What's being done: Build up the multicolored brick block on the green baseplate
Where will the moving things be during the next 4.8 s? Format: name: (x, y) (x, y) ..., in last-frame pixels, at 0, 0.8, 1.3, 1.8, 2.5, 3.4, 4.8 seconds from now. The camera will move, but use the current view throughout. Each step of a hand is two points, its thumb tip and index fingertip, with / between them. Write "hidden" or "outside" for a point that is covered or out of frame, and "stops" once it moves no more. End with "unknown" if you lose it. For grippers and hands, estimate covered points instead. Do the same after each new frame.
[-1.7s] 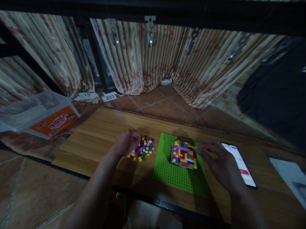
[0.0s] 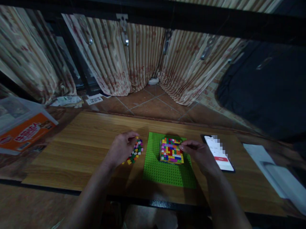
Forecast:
small yellow brick: (137, 137) (161, 148) (186, 145) (182, 149) (181, 151) hidden hidden
left hand: (138, 140)/(141, 139) (163, 148)/(163, 139) (140, 136)/(140, 132) (132, 138)/(134, 134) (136, 143)/(139, 141) (144, 141)/(145, 141) (164, 148)/(168, 148)
right hand: (181, 145)/(182, 145) (164, 149)/(158, 148) (189, 146)/(186, 146) (184, 147)/(182, 148) (183, 148)/(182, 148) (178, 144)/(178, 143) (185, 140)/(183, 141)

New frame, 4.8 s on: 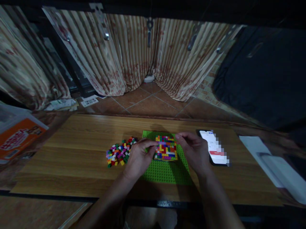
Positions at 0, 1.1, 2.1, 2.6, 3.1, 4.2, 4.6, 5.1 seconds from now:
small red brick: hidden hidden hidden hidden hidden (152, 149) (160, 146) (160, 146)
left hand: (156, 147)/(160, 146) (156, 145)/(159, 146) (160, 146)/(158, 144) (126, 139)/(132, 137) (128, 142)/(131, 141) (153, 150)/(154, 155) (154, 145)/(156, 148) (151, 143)/(153, 144)
right hand: (176, 137)/(175, 138) (172, 138)/(171, 141) (170, 139)/(168, 139) (171, 138)/(170, 138) (171, 138)/(170, 139) (156, 152)/(150, 148) (163, 147)/(161, 146) (162, 145)/(161, 144)

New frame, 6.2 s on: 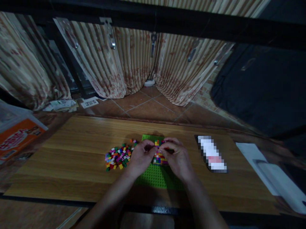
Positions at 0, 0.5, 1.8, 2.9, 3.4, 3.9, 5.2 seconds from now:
left hand: (157, 148)/(157, 148) (139, 141)/(142, 140) (130, 142)/(133, 141) (150, 145)/(150, 140) (149, 146)/(150, 143) (150, 148)/(152, 144) (156, 154)/(157, 152)
right hand: (161, 148)/(159, 150) (160, 150)/(159, 151) (161, 148)/(160, 148) (167, 146)/(166, 144) (164, 152)/(161, 152) (161, 152)/(161, 152) (163, 148)/(162, 152)

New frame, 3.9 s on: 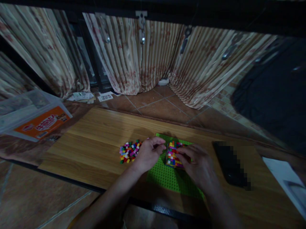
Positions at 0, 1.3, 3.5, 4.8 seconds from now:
left hand: (165, 147)/(167, 144) (171, 154)/(172, 152) (125, 151)/(126, 143) (144, 160)/(149, 148)
right hand: (176, 153)/(176, 153) (179, 149)/(177, 153) outside (160, 160)/(156, 156)

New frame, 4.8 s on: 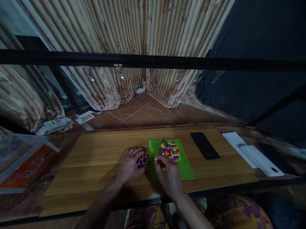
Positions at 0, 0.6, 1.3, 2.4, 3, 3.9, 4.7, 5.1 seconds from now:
left hand: (146, 166)/(147, 155) (145, 165)/(147, 155) (145, 163)/(147, 154) (146, 162)/(147, 154) (143, 157)/(147, 154) stops
right hand: (158, 161)/(154, 159) (174, 152)/(170, 150) (172, 151)/(168, 149) (172, 149)/(173, 144) (149, 171)/(144, 170) (145, 170)/(143, 169) (151, 167)/(145, 168) (155, 168)/(149, 167)

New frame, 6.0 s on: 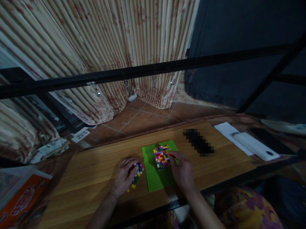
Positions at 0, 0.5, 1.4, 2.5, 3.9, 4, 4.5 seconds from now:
right hand: (170, 156)/(167, 155) (166, 154)/(162, 153) (167, 152)/(166, 148) (149, 173)/(140, 168) (149, 174)/(143, 175) (148, 173)/(143, 175) (154, 172)/(148, 171)

